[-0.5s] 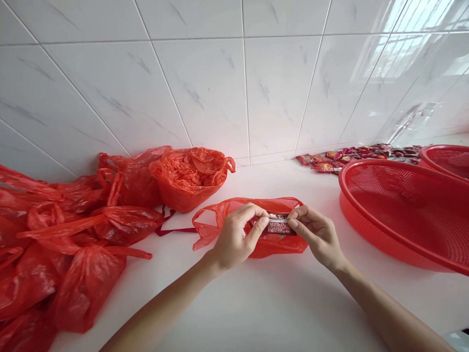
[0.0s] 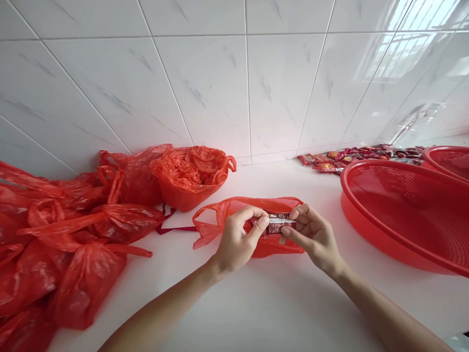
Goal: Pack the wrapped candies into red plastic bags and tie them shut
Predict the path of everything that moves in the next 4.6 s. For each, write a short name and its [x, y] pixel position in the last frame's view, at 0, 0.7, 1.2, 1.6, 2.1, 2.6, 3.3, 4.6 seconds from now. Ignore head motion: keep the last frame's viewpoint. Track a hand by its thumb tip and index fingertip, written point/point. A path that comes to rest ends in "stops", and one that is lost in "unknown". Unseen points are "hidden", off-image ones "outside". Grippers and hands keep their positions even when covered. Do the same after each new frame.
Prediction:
right hand: [284, 228]/[293, 223] [289, 220]/[291, 220] [290, 219]/[290, 220] [295, 219]/[292, 219] [291, 224]/[292, 218] stops

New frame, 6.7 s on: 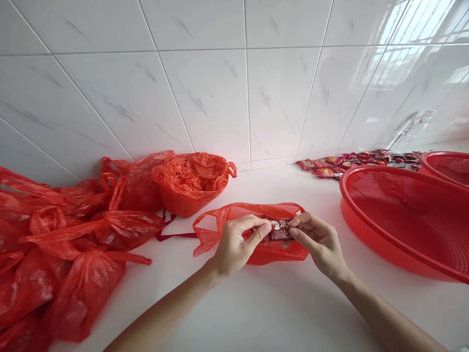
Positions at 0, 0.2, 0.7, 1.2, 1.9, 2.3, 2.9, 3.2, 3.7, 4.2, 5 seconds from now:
left hand: [270, 226]/[273, 231] [269, 223]/[271, 233] [270, 225]/[275, 232] [275, 238]/[279, 230] [272, 228]/[275, 236] [270, 225]/[270, 234] [274, 230]/[276, 232] [272, 229]/[273, 235] [276, 236]/[278, 234] [276, 231]/[278, 235] [271, 230]/[277, 230]
right hand: [291, 229]/[290, 229] [290, 229]/[290, 232] [292, 228]/[292, 231] [294, 226]/[295, 231] [291, 227]/[293, 233] [292, 227]/[291, 231] [291, 228]/[287, 232] [290, 230]/[287, 233] [284, 237]/[285, 230] [285, 238]/[284, 229] [286, 233]/[285, 223]

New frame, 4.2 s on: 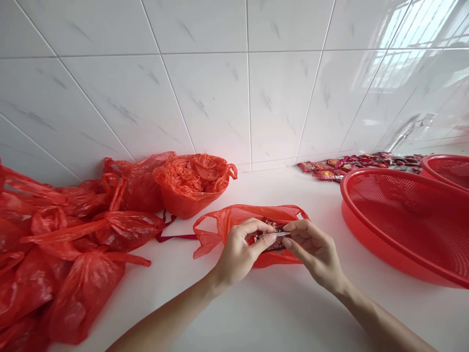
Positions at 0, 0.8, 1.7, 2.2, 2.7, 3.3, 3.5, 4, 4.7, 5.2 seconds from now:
left hand: [276, 233]/[278, 237] [271, 232]/[277, 232] [271, 232]/[272, 230] [275, 234]/[275, 233] [272, 235]/[276, 231] [272, 233]/[274, 228] [272, 233]/[275, 229] [271, 232]/[274, 230] [274, 235]/[277, 234] [272, 232]/[275, 236]
right hand: [286, 240]/[285, 231] [286, 236]/[285, 225] [288, 232]/[290, 228] [287, 232]/[290, 228] [289, 231]/[291, 229] [288, 231]/[290, 229] [288, 233]/[290, 229] [286, 234]/[286, 229] [288, 230]/[290, 232] [290, 228]/[285, 228]

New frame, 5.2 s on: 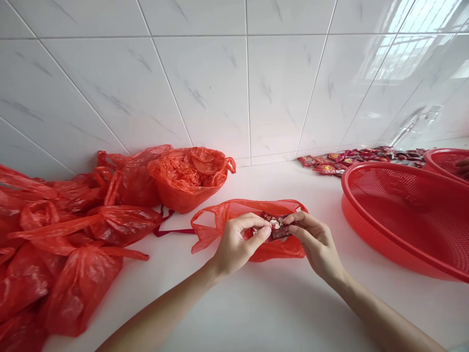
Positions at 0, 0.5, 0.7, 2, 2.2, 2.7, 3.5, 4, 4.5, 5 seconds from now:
red plastic bag: [260, 232] [260, 232] [260, 232] [255, 242] stops
dark red wrapped candy: [279, 228] [283, 226] [279, 229] [271, 242] [271, 242] hidden hidden hidden hidden hidden
dark red wrapped candy: hidden [266, 220] [266, 220] [263, 224] [263, 219] [272, 231] [284, 226] [283, 227] [279, 236] [282, 236]
left hand: [271, 228]/[274, 231] [253, 226]/[261, 217] [256, 235]/[265, 216] [259, 223]/[268, 216] [259, 217]/[262, 211] [271, 227]/[273, 216] [271, 233]/[278, 223] [271, 230]/[276, 221] [268, 226]/[271, 232] [267, 228]/[272, 232]
right hand: [289, 224]/[284, 224] [290, 220]/[285, 218] [288, 227]/[277, 220] [277, 232]/[268, 216] [274, 229]/[271, 213] [278, 233]/[278, 239] [288, 231]/[286, 212] [287, 230]/[285, 217] [285, 234]/[281, 228] [290, 231]/[285, 227]

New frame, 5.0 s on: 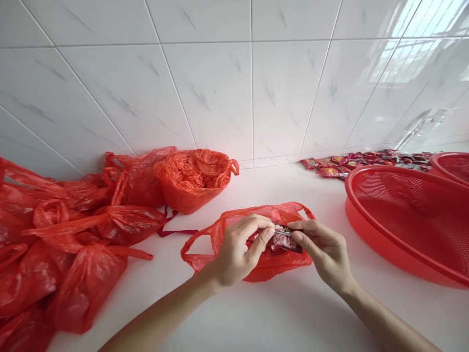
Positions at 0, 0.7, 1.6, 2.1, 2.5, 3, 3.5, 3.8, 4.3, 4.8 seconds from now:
red plastic bag: [259, 244] [259, 244] [259, 244] [259, 244] [264, 248] [271, 228] [279, 271] [272, 250] [269, 226] [266, 220]
dark red wrapped candy: [285, 239] [285, 235] [272, 233] [272, 233] [272, 233] hidden hidden hidden hidden hidden
left hand: [270, 230]/[275, 234] [271, 227]/[275, 230] [255, 214]/[261, 216] [226, 243]/[228, 212] [227, 265]/[221, 222] [206, 215]/[206, 191] [187, 187]/[185, 172] [197, 184]/[200, 171] [209, 193]/[206, 167] [224, 190]/[225, 186]
right hand: [294, 233]/[289, 229] [298, 227]/[292, 229] [290, 226]/[277, 214] [295, 234]/[296, 195] [297, 222]/[295, 211] [348, 185]/[342, 186] [350, 158]/[343, 146] [338, 163]/[332, 146] [326, 167]/[322, 154] [317, 181]/[312, 147]

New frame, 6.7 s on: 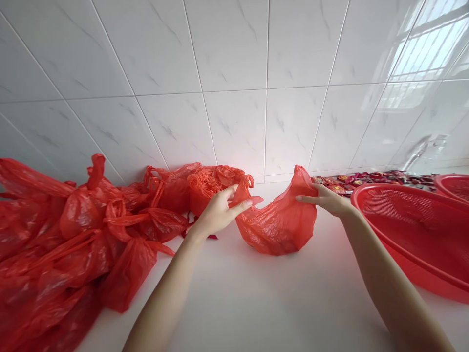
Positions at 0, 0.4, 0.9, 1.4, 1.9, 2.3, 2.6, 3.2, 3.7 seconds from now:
red plastic bag: [277, 224] [277, 225] [276, 225] [270, 217] [268, 228] [264, 227] [263, 229] [270, 218] [263, 220]
left hand: [253, 199]/[250, 188] [249, 195]/[245, 178] [249, 207]/[249, 195] [244, 198]/[241, 197] [236, 211]/[236, 203] [232, 202]/[230, 208] [235, 202]/[242, 195] [241, 207]/[240, 207] [237, 209]/[244, 209]
right hand: [295, 197]/[295, 195] [295, 192]/[297, 194] [294, 194]/[296, 193] [306, 189]/[308, 186] [301, 193]/[300, 190] [287, 216]/[278, 202] [280, 216]/[276, 211] [291, 186]/[285, 196] [280, 198]/[283, 199]

